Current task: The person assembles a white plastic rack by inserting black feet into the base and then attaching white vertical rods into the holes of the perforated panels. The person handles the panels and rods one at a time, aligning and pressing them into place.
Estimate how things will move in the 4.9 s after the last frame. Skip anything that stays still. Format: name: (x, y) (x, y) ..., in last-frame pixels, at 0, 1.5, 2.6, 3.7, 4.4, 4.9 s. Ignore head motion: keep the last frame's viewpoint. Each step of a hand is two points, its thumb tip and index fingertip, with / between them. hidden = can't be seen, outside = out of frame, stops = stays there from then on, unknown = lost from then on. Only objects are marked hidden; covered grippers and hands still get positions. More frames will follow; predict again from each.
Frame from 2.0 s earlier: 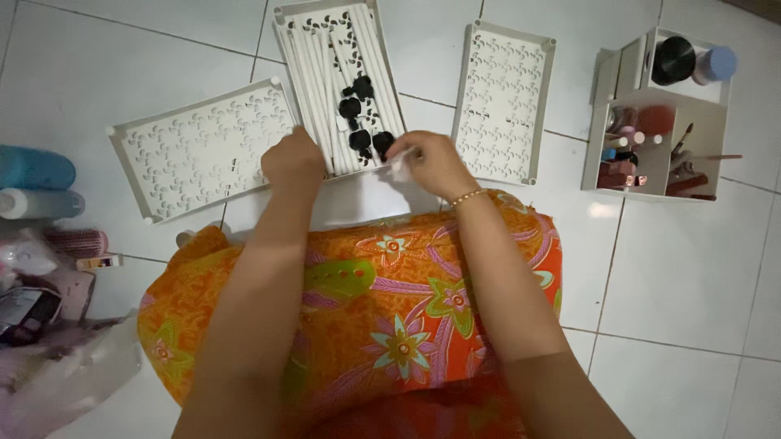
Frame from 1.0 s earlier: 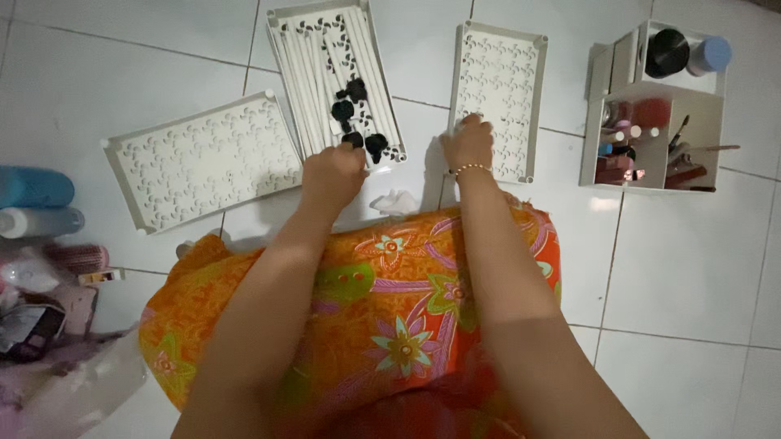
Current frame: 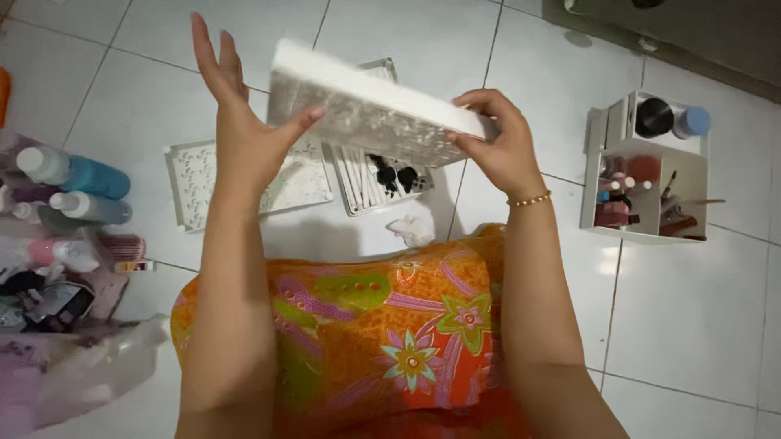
white perforated base tray: (378, 112) (319, 117) (331, 106) (305, 124) (303, 124) (299, 116)
black caster wheel: hidden (438, 108) (357, 144) (309, 140) (200, 98) (162, 113)
black caster wheel: hidden hidden hidden hidden (428, 124) (396, 131)
left hand: (330, 114)/(209, 17) (318, 150)/(287, 117) (353, 184)/(325, 157) (305, 164)/(265, 119) (230, 137)/(222, 106) (246, 141)/(224, 109)
right hand: (447, 139)/(456, 103) (417, 112)/(426, 101) (351, 155)/(355, 133) (396, 136)/(400, 119) (442, 117)/(416, 116) (408, 130)/(386, 118)

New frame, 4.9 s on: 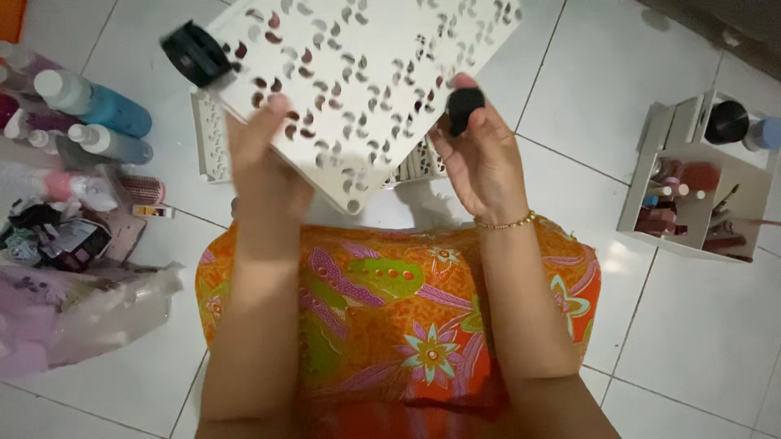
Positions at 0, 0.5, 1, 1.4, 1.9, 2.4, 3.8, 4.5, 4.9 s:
white perforated base tray: (360, 79) (338, 70) (322, 75) (320, 71) (315, 63) (380, 85) (299, 85) (277, 70) (306, 85)
black caster wheel: (195, 55) (217, 29) (251, 35) (281, 83) (215, 42) outside hidden hidden hidden
black caster wheel: (464, 110) (454, 144) (407, 182) (403, 174) (401, 180) (315, 137) (141, 4) hidden hidden
black caster wheel: hidden hidden hidden hidden hidden hidden hidden (427, 147) (480, 123)
left hand: (294, 103)/(268, 57) (362, 143)/(336, 92) (363, 140)/(348, 107) (374, 147)/(361, 129) (354, 149)/(330, 105) (224, 84)/(310, 64) (311, 118)/(294, 79) (345, 105)/(300, 74) (309, 101)/(264, 63)
right hand: (480, 112)/(452, 91) (434, 153)/(460, 128) (403, 190)/(404, 158) (389, 176)/(395, 151) (459, 149)/(410, 129) (522, 104)/(503, 101) (416, 132)/(421, 115) (420, 164)/(425, 143) (462, 128)/(472, 115)

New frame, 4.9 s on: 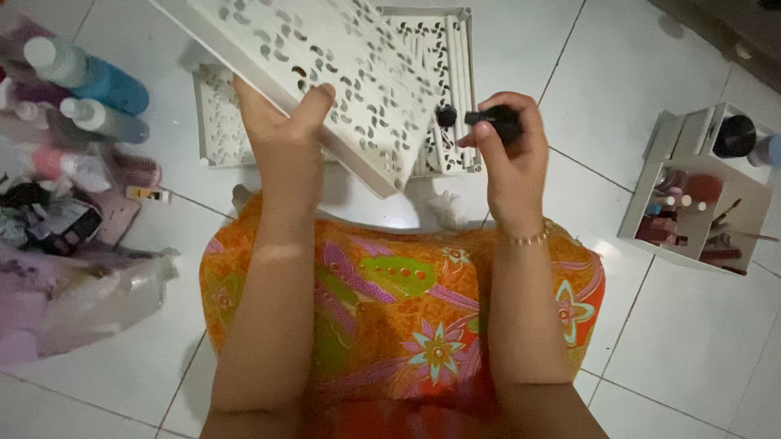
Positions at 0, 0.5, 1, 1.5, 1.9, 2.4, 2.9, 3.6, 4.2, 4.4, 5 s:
white perforated base tray: (323, 73) (383, 71) (375, 69) (346, 72) (317, 65) (333, 45) (359, 66) (387, 71) (388, 67) (366, 68) (320, 73)
black caster wheel: (498, 123) (435, 164) (423, 168) (413, 166) (396, 172) (409, 152) (345, 155) (354, 182) (320, 150) (318, 171) (313, 174)
black caster wheel: (445, 116) (445, 116) (445, 116) (445, 116) (445, 116) hidden hidden (491, 109) (501, 101) (523, 111) (447, 136)
left hand: (326, 90)/(281, 48) (409, 133)/(353, 65) (392, 127)/(335, 57) (375, 122)/(304, 64) (370, 127)/(299, 73) (380, 125)/(321, 37) (329, 120)/(313, 48) (336, 129)/(334, 51) (435, 162)/(428, 150) (420, 155)/(417, 144) (393, 141)/(391, 135)
right hand: (480, 127)/(489, 114) (428, 165)/(430, 145) (412, 175)/(415, 162) (401, 163)/(410, 155) (398, 157)/(400, 167) (463, 88)/(417, 135) (445, 153)/(446, 128) (498, 83)/(478, 96) (494, 82)/(477, 88) (492, 124)/(504, 88) (436, 155)/(443, 138)

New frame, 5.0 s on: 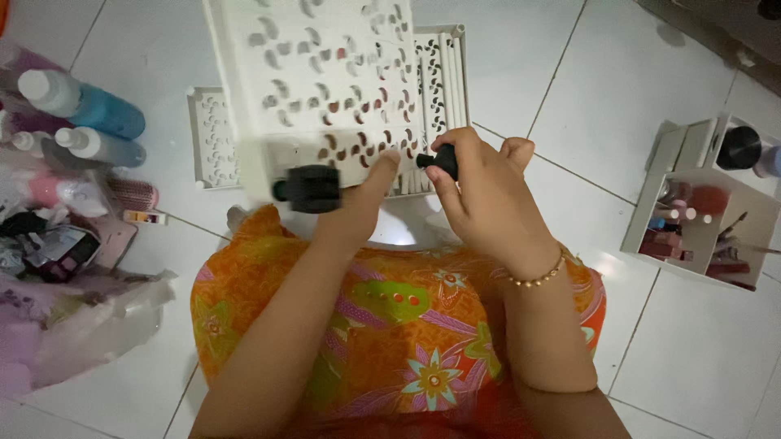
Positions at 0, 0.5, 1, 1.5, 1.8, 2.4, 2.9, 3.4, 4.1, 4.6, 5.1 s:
white perforated base tray: (317, 88) (348, 87) (393, 102) outside outside outside (396, 18) (417, 41) (441, 83) (430, 88) (416, 163)
stacked white trays holding rods: (439, 98) (439, 98) (439, 98) (439, 98) (439, 98) (439, 98) (439, 98) (494, 117) (509, 139) (540, 126) (553, 109)
black caster wheel: hidden hidden hidden hidden outside hidden hidden outside (546, 29) (517, 144) (500, 208)
black caster wheel: (310, 189) (338, 178) (426, 226) (405, 177) (345, 118) (301, 131) (428, 112) (448, 152) (411, 197) (373, 200) (324, 218)
black caster wheel: (442, 161) (426, 167) (429, 158) (429, 145) (423, 169) (416, 171) hidden hidden hidden hidden hidden
left hand: (391, 156)/(390, 149) (399, 167)/(389, 179) (417, 171)/(408, 170) (402, 158)/(397, 155) (392, 146)/(393, 146) (370, 146)/(357, 110) (393, 129)/(378, 63) (383, 151)/(433, 85) (363, 170)/(425, 135) (344, 125)/(414, 141) (330, 167)/(368, 124)
right hand: (434, 171)/(441, 153) (422, 179)/(426, 151) (415, 154)/(425, 147) (415, 131)/(421, 129) (421, 132)/(426, 114) (400, 162)/(412, 101) (379, 158)/(387, 116) (435, 175)/(442, 132) (418, 178)/(426, 155) (502, 176)/(480, 160) (499, 156)/(497, 115)

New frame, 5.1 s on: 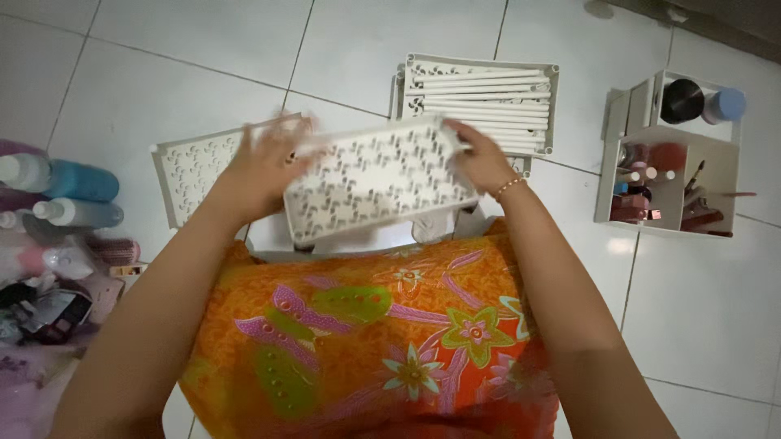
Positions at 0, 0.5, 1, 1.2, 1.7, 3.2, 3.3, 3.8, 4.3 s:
white perforated base tray: (381, 179) (359, 134) (329, 129) (313, 174) (325, 188) (362, 178) (363, 178) (367, 158) (375, 174)
empty white perforated tray: (201, 173) (220, 157) (258, 84) stops
black caster wheel: (304, 246) hidden hidden hidden hidden hidden hidden (274, 211) (274, 211)
white plastic rod: hidden hidden hidden hidden hidden (502, 129) (491, 113) (244, 42) (205, 69)
left hand: (296, 198)/(324, 152) (289, 200)/(290, 170) (267, 126)/(267, 121) (188, 111)/(236, 130) (258, 178)/(252, 171) (289, 171)/(270, 140) (286, 174)/(271, 152) (282, 152)/(257, 128) (296, 155)/(292, 138)
right hand: (456, 159)/(447, 121) (451, 122)/(438, 98) (424, 131)/(415, 105) (400, 149)/(386, 125) (396, 167)/(388, 133) (477, 145)/(479, 135) (476, 122)/(478, 113) (297, 13)/(314, 47) (270, 94)/(291, 114)

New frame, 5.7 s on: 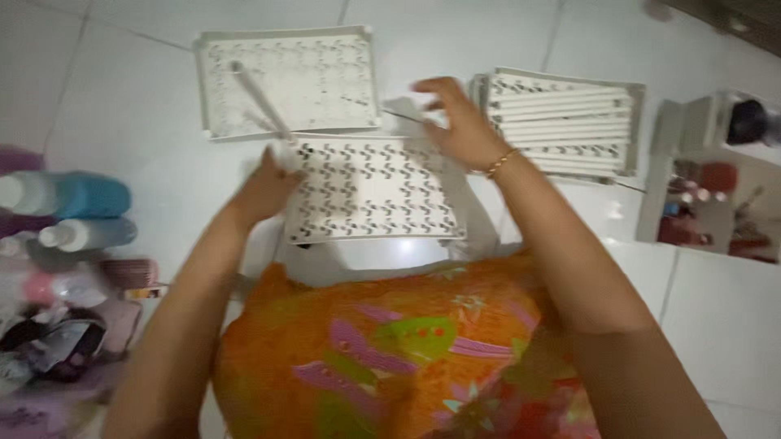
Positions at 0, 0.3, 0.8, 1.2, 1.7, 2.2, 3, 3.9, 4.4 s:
white perforated base tray: (376, 189) (373, 180) (367, 183) (363, 195) (362, 197) (370, 214) (357, 186) (350, 159) (353, 158)
white plastic rod: hidden (585, 139) (613, 160) (632, 80) (551, 76) (559, 81) (549, 113) stops
white plastic rod: hidden hidden hidden hidden hidden hidden (548, 141) (515, 136) (495, 156)
left hand: (305, 172)/(268, 141) (371, 184)/(348, 196) (440, 182)/(427, 128) (432, 148)/(424, 139) (440, 146)/(421, 148) (436, 156)/(422, 161) (419, 190)/(417, 134) (442, 174)/(435, 144) (427, 167)/(439, 139)
right hand: (424, 128)/(416, 89) (533, 144)/(525, 127) (525, 118)/(526, 112) (510, 62)/(506, 97) (490, 94)/(492, 115) (473, 118)/(465, 129) (541, 155)/(534, 135) (501, 118)/(502, 149) (478, 147)/(481, 171)

